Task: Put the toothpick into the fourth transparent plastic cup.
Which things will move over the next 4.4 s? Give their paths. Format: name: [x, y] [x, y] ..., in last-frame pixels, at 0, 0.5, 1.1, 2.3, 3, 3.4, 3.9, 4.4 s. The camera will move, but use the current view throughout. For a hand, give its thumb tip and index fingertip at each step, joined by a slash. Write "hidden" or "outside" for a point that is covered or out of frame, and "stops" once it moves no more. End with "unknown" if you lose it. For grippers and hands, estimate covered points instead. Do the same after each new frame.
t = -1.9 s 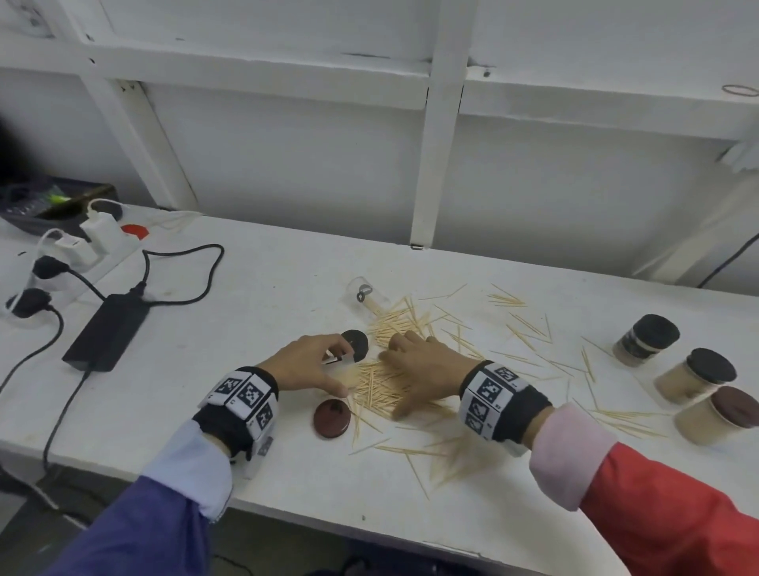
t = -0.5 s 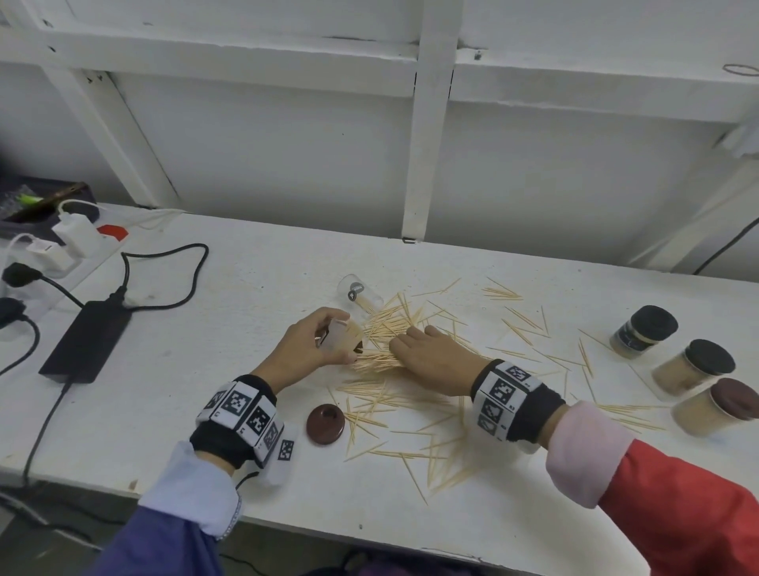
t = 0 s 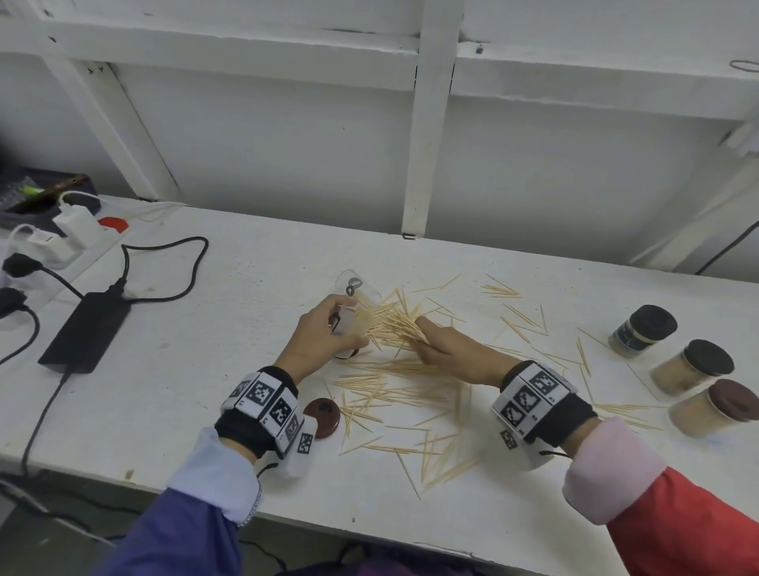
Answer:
clear plastic cup with black label: [351, 323] [365, 318] [379, 331] [407, 327] stops
large bundle of toothpicks: [396, 329] [405, 325] [443, 295] [440, 277] [426, 298] [413, 321] [411, 324] [413, 328]
left hand: [368, 340]/[357, 305] [386, 332]/[366, 298] [397, 353]/[388, 312] [430, 347]/[409, 299] [426, 345]/[408, 304] [423, 352]/[410, 307] [422, 352]/[411, 299] [427, 357]/[414, 306]
right hand: [411, 344]/[423, 349] [413, 341]/[421, 345] [429, 298]/[436, 304] [430, 273]/[414, 282] [407, 307]/[399, 294] [418, 300]/[407, 307] [427, 296]/[404, 287] [415, 311]/[419, 286]

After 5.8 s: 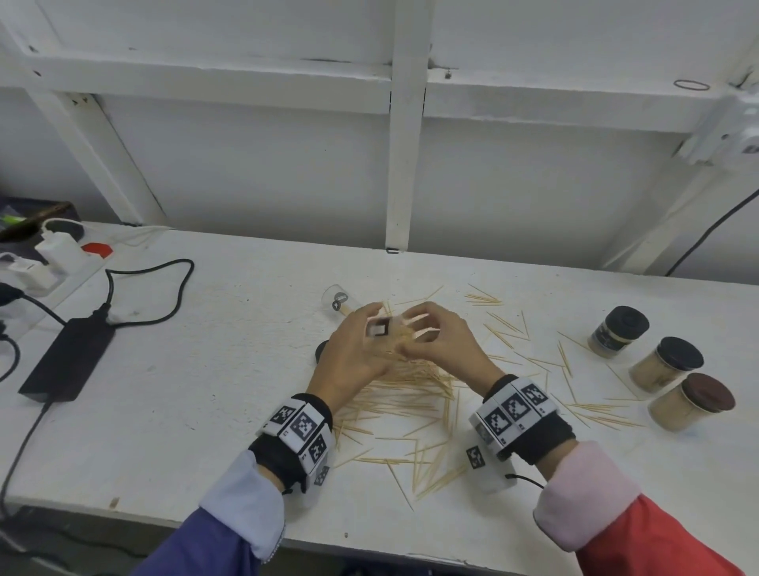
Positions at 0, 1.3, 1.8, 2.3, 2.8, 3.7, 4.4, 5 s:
clear plastic cup with black label: [385, 331] [357, 338] [367, 344] [371, 348] [373, 344] [380, 345] stops
small bunch of toothpicks: hidden [395, 373] [393, 373] [395, 369] [408, 360] [396, 333] stops
left hand: [396, 358]/[380, 303] [370, 356]/[359, 319] [376, 367]/[373, 326] [377, 368]/[375, 330] [381, 360]/[378, 327] [392, 363]/[388, 333] [397, 358]/[383, 322] [401, 354]/[388, 322]
right hand: [398, 350]/[404, 320] [392, 410]/[410, 353] [414, 379]/[415, 376] [419, 370]/[422, 374] [435, 357]/[439, 368] [401, 330]/[411, 339] [409, 343]/[393, 326] [403, 336]/[388, 328]

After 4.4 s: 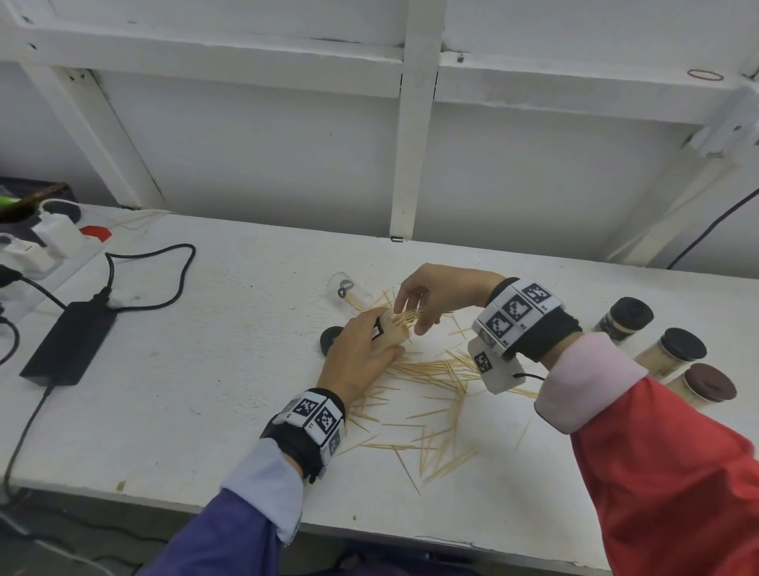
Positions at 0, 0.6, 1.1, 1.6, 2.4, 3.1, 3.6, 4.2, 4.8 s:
clear plastic cup with black label: [389, 331] [390, 331] [388, 325] [389, 327] [392, 336] [400, 349] [404, 353] stops
pinch of toothpicks: hidden hidden hidden [420, 369] [431, 373] [444, 344] [436, 347] [421, 345] [420, 338]
left hand: [404, 346]/[390, 309] [409, 342]/[396, 310] [409, 336]/[388, 304] [406, 336]/[388, 309] [410, 349]/[392, 316] [417, 370]/[409, 333] [418, 376]/[415, 339] [421, 372]/[413, 340] [426, 371]/[412, 337]
right hand: [417, 331]/[400, 314] [412, 324]/[396, 316] [411, 288]/[406, 285] [434, 383]/[457, 352] [457, 365]/[462, 374] [458, 343]/[451, 345] [451, 350]/[447, 352] [434, 335]/[430, 343] [426, 340]/[426, 332]

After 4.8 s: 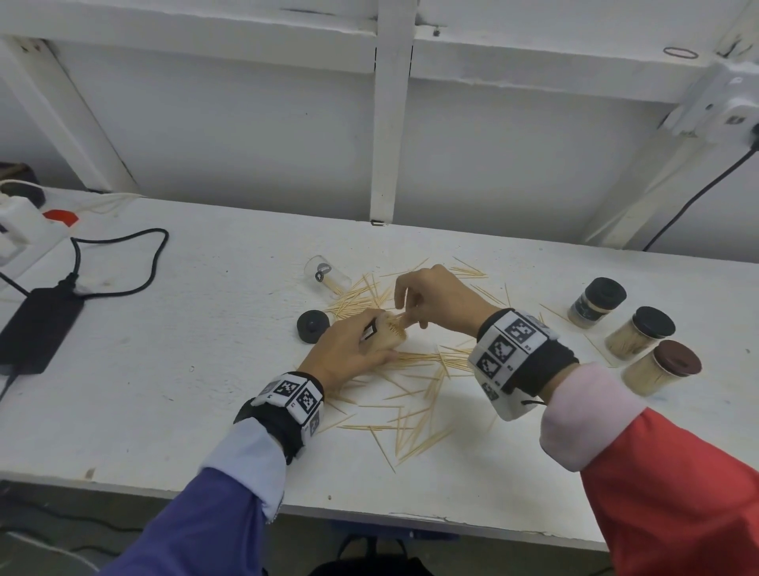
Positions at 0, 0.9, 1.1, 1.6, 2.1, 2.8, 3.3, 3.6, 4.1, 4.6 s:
clear plastic cup with black label: [383, 333] [383, 330] [373, 320] [370, 318] [368, 320] [370, 324] [373, 324] [381, 331] [381, 326] [377, 322]
pinch of toothpicks: hidden hidden hidden [401, 358] [391, 361] [401, 367] [409, 311] [396, 318] [394, 309] hidden
left hand: [401, 352]/[390, 319] [399, 348]/[390, 315] [393, 333]/[379, 304] [386, 334]/[370, 303] [383, 335]/[368, 307] [384, 340]/[370, 310] [387, 341]/[374, 312] [392, 351]/[387, 321] [398, 343]/[389, 312] [397, 335]/[383, 306]
right hand: [402, 322]/[402, 314] [391, 300]/[390, 296] [391, 294]/[402, 268] [411, 360]/[409, 324] [401, 379]/[409, 367] [421, 360]/[423, 367] [421, 316]/[421, 322] [397, 315]/[396, 319] [397, 318]/[389, 305] [383, 300]/[385, 294]

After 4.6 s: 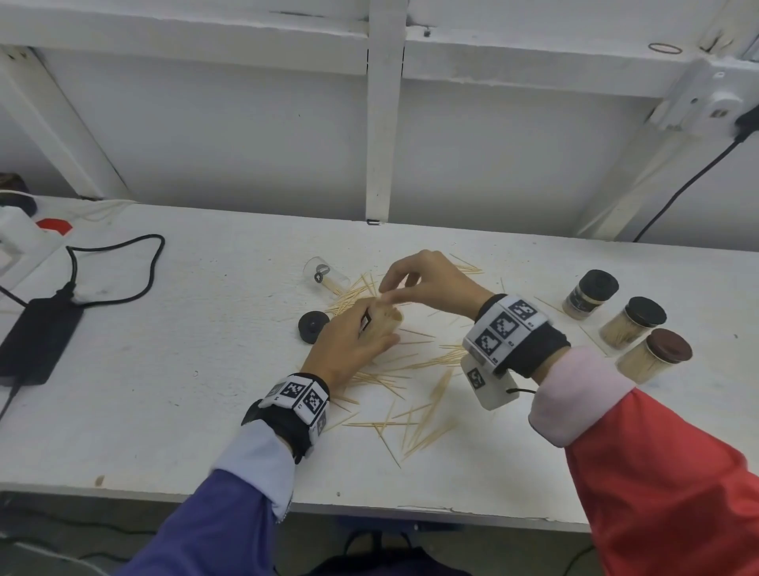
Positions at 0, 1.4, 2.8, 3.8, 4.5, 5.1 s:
pinch of toothpicks: hidden [458, 356] [398, 318] [396, 310] hidden hidden
left hand: [398, 334]/[384, 305] [399, 343]/[380, 308] [400, 349]/[390, 317] [403, 338]/[388, 307] stops
right hand: [384, 299]/[385, 293] [480, 352]/[481, 358] [402, 320]/[407, 329] [404, 301]/[395, 302] [428, 359]/[419, 327] [446, 384]/[430, 364]

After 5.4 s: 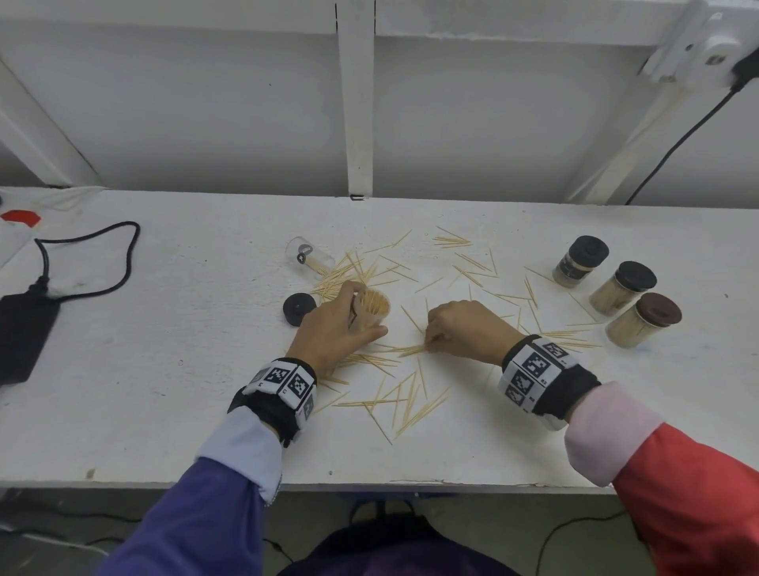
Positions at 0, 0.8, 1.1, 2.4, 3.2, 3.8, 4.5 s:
clear plastic cup with black label: [368, 310] [370, 311] [371, 312] [366, 306] [372, 312] [375, 283] [374, 286]
pinch of toothpicks: [414, 349] [399, 304] [383, 302] [377, 294] [378, 298] hidden hidden
left hand: [386, 326]/[363, 291] [386, 331]/[371, 292] [388, 330]/[374, 295] [387, 319]/[368, 285] [392, 328]/[379, 292] [382, 313]/[358, 261] [377, 314]/[356, 264]
right hand: [430, 342]/[430, 347] [411, 304]/[413, 306] [388, 306]/[380, 301] [385, 304]/[370, 291] [378, 297]/[373, 293] [373, 302]/[370, 269] [376, 308]/[371, 272]

